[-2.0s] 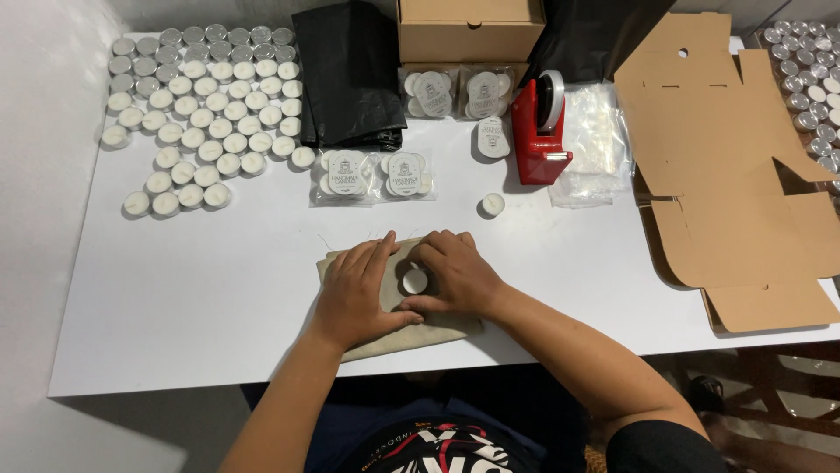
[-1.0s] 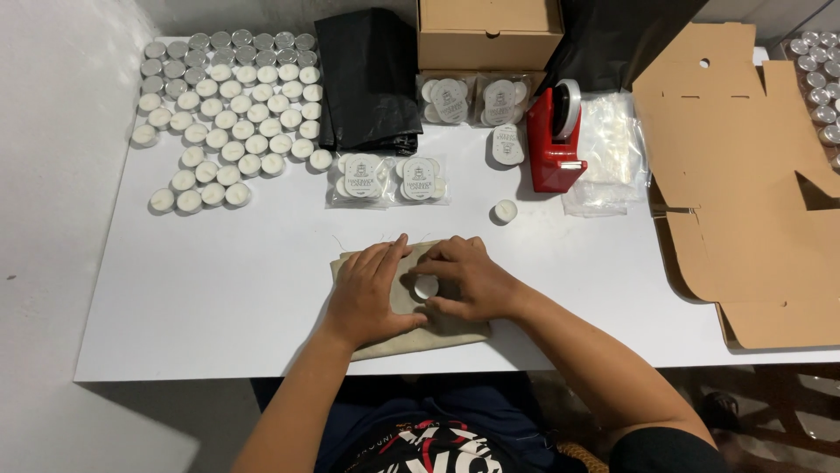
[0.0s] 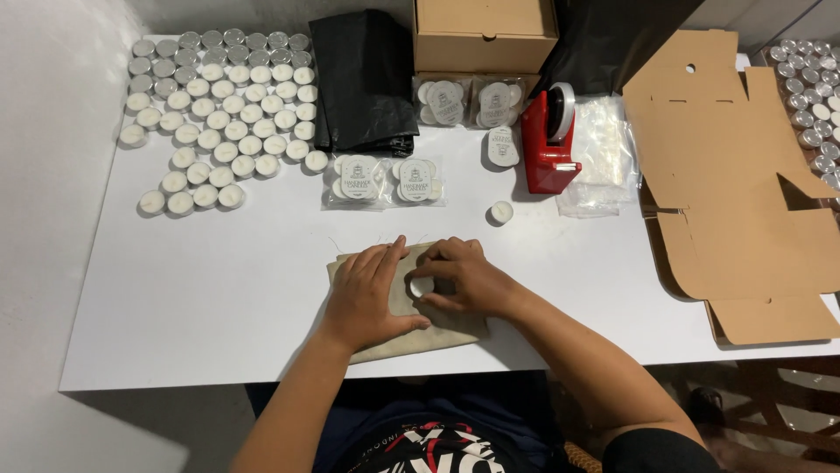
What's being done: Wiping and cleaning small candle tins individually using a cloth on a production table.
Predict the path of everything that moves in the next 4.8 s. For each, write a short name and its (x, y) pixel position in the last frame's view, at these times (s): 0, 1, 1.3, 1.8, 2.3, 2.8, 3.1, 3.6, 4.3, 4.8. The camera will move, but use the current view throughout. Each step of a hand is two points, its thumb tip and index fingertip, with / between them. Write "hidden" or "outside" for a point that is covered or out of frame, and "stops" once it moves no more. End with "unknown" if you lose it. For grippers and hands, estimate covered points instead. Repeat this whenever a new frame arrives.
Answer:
white tealight candle in metal tin: (421, 284) (449, 237) (462, 253) (427, 282) (427, 281) (430, 287) (429, 270) stops
left hand: (433, 326)/(403, 238) (434, 325)/(403, 238) (431, 323)/(402, 237) (433, 323)/(404, 237) (431, 323)/(407, 241) (434, 324)/(412, 254) stops
right hand: (420, 301)/(417, 275) (451, 248)/(446, 226) (466, 268)/(456, 237) (427, 295)/(426, 269) (431, 285)/(426, 272) (426, 299)/(426, 277) (426, 280)/(425, 258) (429, 279)/(425, 262) (424, 296)/(426, 267) (426, 288)/(425, 265)

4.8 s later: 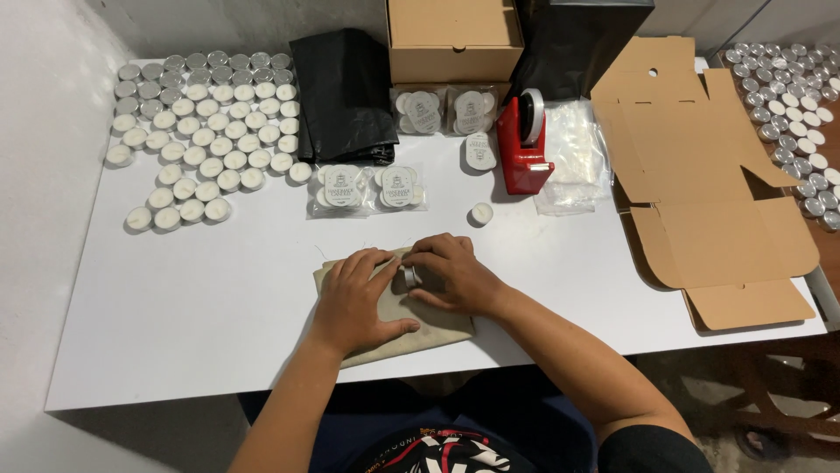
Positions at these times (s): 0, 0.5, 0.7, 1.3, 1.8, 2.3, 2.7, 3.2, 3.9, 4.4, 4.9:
white tealight candle in metal tin: (411, 276) (412, 277) (414, 283) (415, 289) (415, 285) (413, 277) (412, 276) (455, 236) (504, 209) stops
left hand: (423, 325)/(398, 263) (421, 325)/(398, 263) (419, 323)/(398, 262) (420, 324)/(399, 262) (420, 323)/(397, 263) (420, 323)/(397, 262) (421, 324)/(397, 262) (422, 325)/(397, 263) (423, 325)/(396, 263) (393, 299)/(384, 255) (229, 227)/(217, 215)
right hand: (411, 289)/(410, 266) (411, 288)/(409, 266) (413, 297)/(415, 275) (411, 298)/(416, 279) (411, 299)/(414, 273) (411, 294)/(412, 267) (411, 285)/(409, 264) (449, 252)/(447, 223) (505, 230)/(515, 196) (409, 298)/(409, 272) (410, 290)/(409, 269)

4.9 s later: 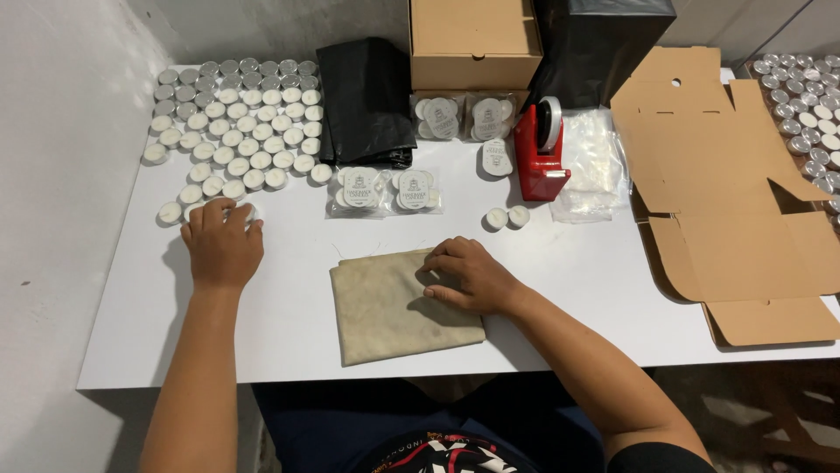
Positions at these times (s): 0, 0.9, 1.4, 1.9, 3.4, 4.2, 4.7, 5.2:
white tealight candle in metal tin: (244, 210) (417, 277) (424, 287) (420, 285) (422, 287) (424, 280) stops
left hand: (253, 226)/(243, 213) (431, 313)/(414, 248) (430, 314)/(413, 247) (429, 317)/(413, 247) (435, 322)/(412, 246) stops

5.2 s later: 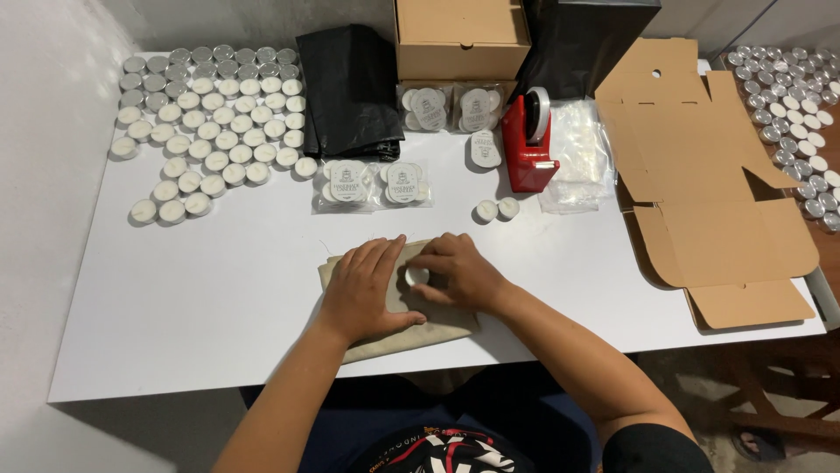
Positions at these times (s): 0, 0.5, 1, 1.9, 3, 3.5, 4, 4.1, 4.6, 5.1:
right hand: (415, 287)/(412, 264) (420, 281)/(419, 256) (419, 288)/(415, 262) (421, 284)/(418, 255) (418, 271)/(416, 246) (418, 269)/(414, 248) stops

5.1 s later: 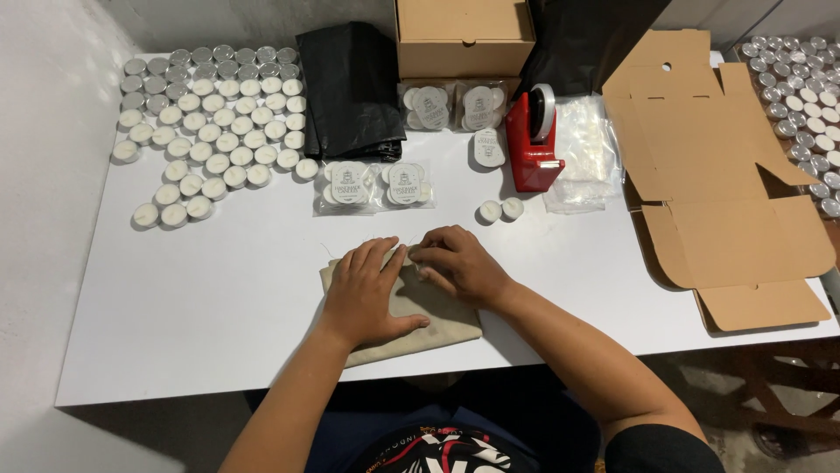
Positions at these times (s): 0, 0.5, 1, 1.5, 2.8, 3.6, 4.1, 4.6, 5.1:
white tealight candle in metal tin: (420, 269) (422, 269) (422, 273) (419, 281) (422, 273) (423, 288) (421, 278) (500, 220) (527, 230)
right hand: (417, 276)/(415, 257) (419, 276)/(414, 257) (420, 283)/(416, 263) (418, 289)/(414, 264) (420, 276)/(414, 260) (419, 294)/(420, 274) (421, 294)/(419, 270) (492, 240)/(502, 214) (508, 241)/(531, 225)

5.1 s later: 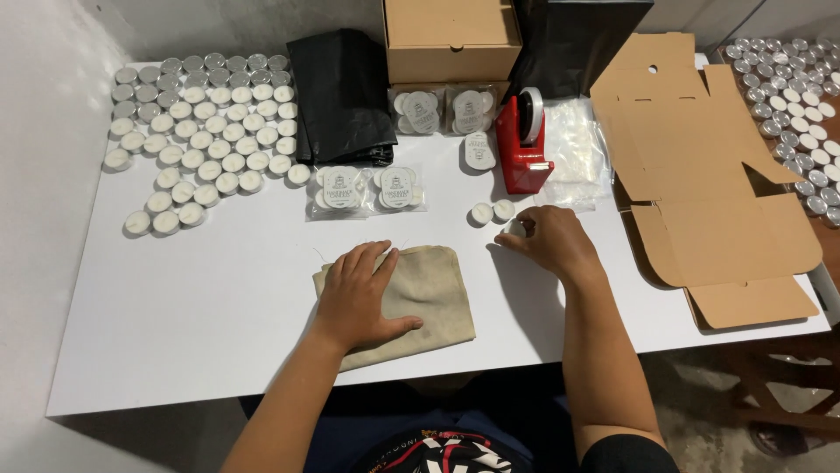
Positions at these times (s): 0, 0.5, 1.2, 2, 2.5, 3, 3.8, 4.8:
white tealight candle in metal tin: (249, 180) (249, 180) (267, 217) (404, 282) (405, 300) (409, 281) (400, 305) (414, 271)
left hand: (425, 323)/(394, 255) (411, 303)/(384, 243) (275, 227)/(267, 218) (415, 320)/(396, 257) (415, 326)/(393, 254) (418, 345)/(393, 253) stops
right hand: (500, 241)/(523, 225) (421, 282)/(419, 259) (409, 286)/(411, 264) (411, 294)/(400, 268) (407, 313)/(400, 285) (418, 294)/(408, 266) (407, 312)/(398, 286) (420, 286)/(412, 257)

